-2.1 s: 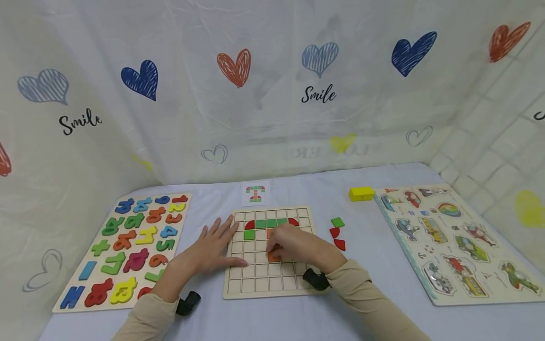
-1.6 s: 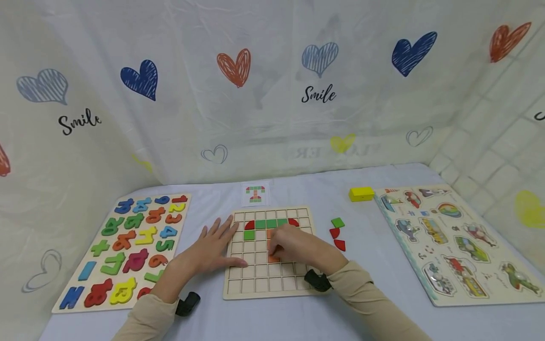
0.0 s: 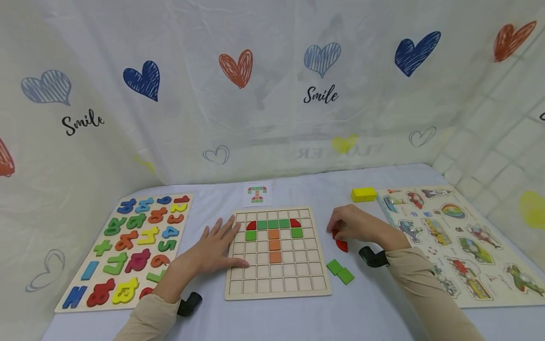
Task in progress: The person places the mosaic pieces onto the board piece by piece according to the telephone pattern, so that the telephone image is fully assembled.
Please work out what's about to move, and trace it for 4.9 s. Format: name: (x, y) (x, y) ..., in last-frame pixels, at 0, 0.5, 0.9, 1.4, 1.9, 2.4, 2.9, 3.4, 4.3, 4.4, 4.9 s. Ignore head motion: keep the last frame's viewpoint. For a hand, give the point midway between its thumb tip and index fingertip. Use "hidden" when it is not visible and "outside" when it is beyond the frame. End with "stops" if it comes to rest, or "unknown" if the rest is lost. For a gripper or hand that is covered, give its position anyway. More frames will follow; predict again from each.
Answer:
red quarter-circle tile: (336, 233) (337, 231) (336, 232) (339, 234) (339, 233) (307, 227) (273, 242) (262, 256) stops
right hand: (339, 237) (340, 237) (341, 238) (344, 237) (343, 238) (311, 235) (278, 249) (269, 257) stops

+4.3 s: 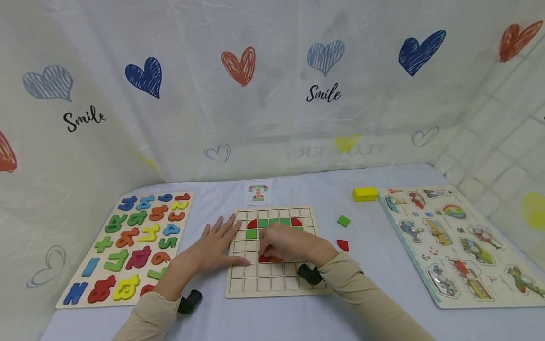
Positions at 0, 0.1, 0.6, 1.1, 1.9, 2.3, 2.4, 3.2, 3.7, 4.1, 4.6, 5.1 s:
red quarter-circle tile: (343, 244) (343, 244) (343, 244) (343, 244) (342, 245) (342, 244) (342, 243) (338, 233) (321, 230) (318, 229) (311, 237) (296, 245)
right hand: (268, 260) (268, 260) (269, 260) (270, 258) (343, 245) (347, 247) (347, 247) (341, 240) (323, 238) (321, 240) (315, 244) (300, 252)

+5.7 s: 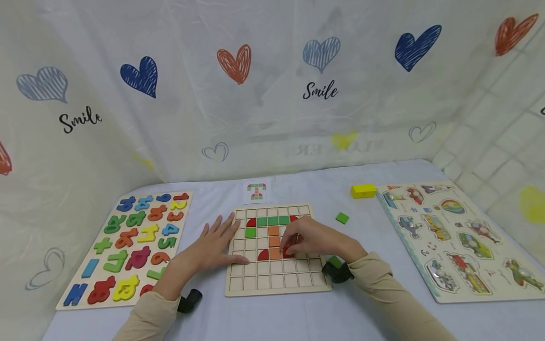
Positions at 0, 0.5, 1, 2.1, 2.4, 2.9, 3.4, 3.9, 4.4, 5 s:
green square tile: (342, 218) (342, 218) (342, 218) (342, 218) (342, 218) (342, 218) (342, 217) (341, 218) (340, 217) (313, 215)
right hand: (292, 254) (291, 253) (290, 254) (290, 254) (299, 245) (338, 218) (345, 223) (348, 219) (348, 219) (320, 217)

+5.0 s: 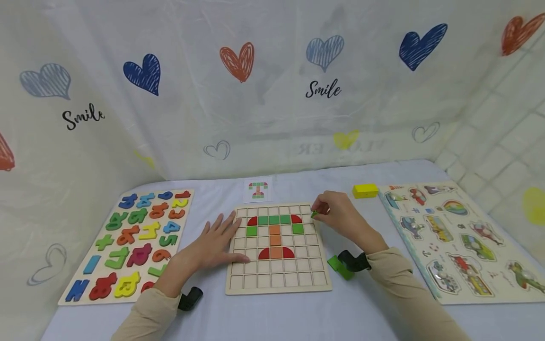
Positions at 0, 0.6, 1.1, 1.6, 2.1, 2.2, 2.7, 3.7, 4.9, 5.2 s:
green square tile: (315, 215) (269, 239) (263, 264) stops
right hand: (321, 217) (274, 242) (267, 265) (267, 266) (267, 267) (268, 266) (271, 269) (338, 267) (346, 259) (345, 256)

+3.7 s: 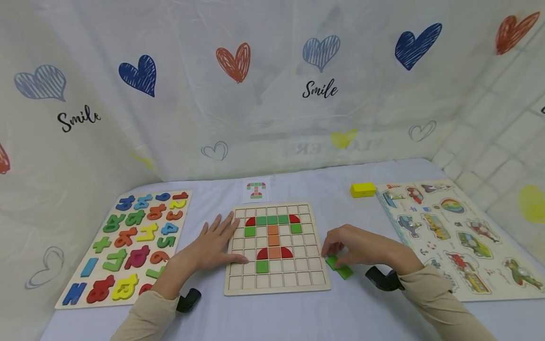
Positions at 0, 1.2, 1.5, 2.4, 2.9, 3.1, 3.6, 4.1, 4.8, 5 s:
green square tile: (332, 261) (339, 254) (338, 253) (273, 245) (275, 263) stops
right hand: (336, 266) (344, 258) (343, 255) (281, 249) (281, 263) (280, 265) stops

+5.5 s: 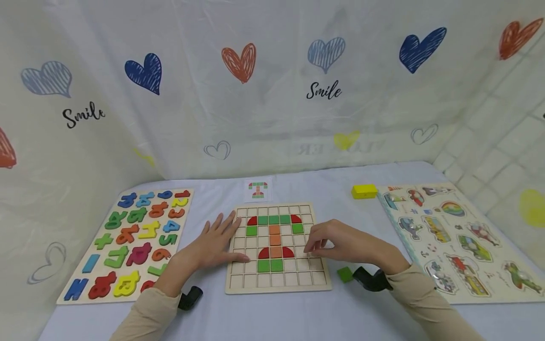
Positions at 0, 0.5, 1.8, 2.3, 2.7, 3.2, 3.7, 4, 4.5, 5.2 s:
green square tile: (345, 275) (345, 273) (343, 269) (316, 250) (298, 251) (294, 256) (291, 262) (291, 263) (290, 265) hidden
right hand: (316, 258) (344, 276) (348, 272) (323, 253) (304, 252) (300, 256) (297, 261) (296, 263) (295, 266) unknown

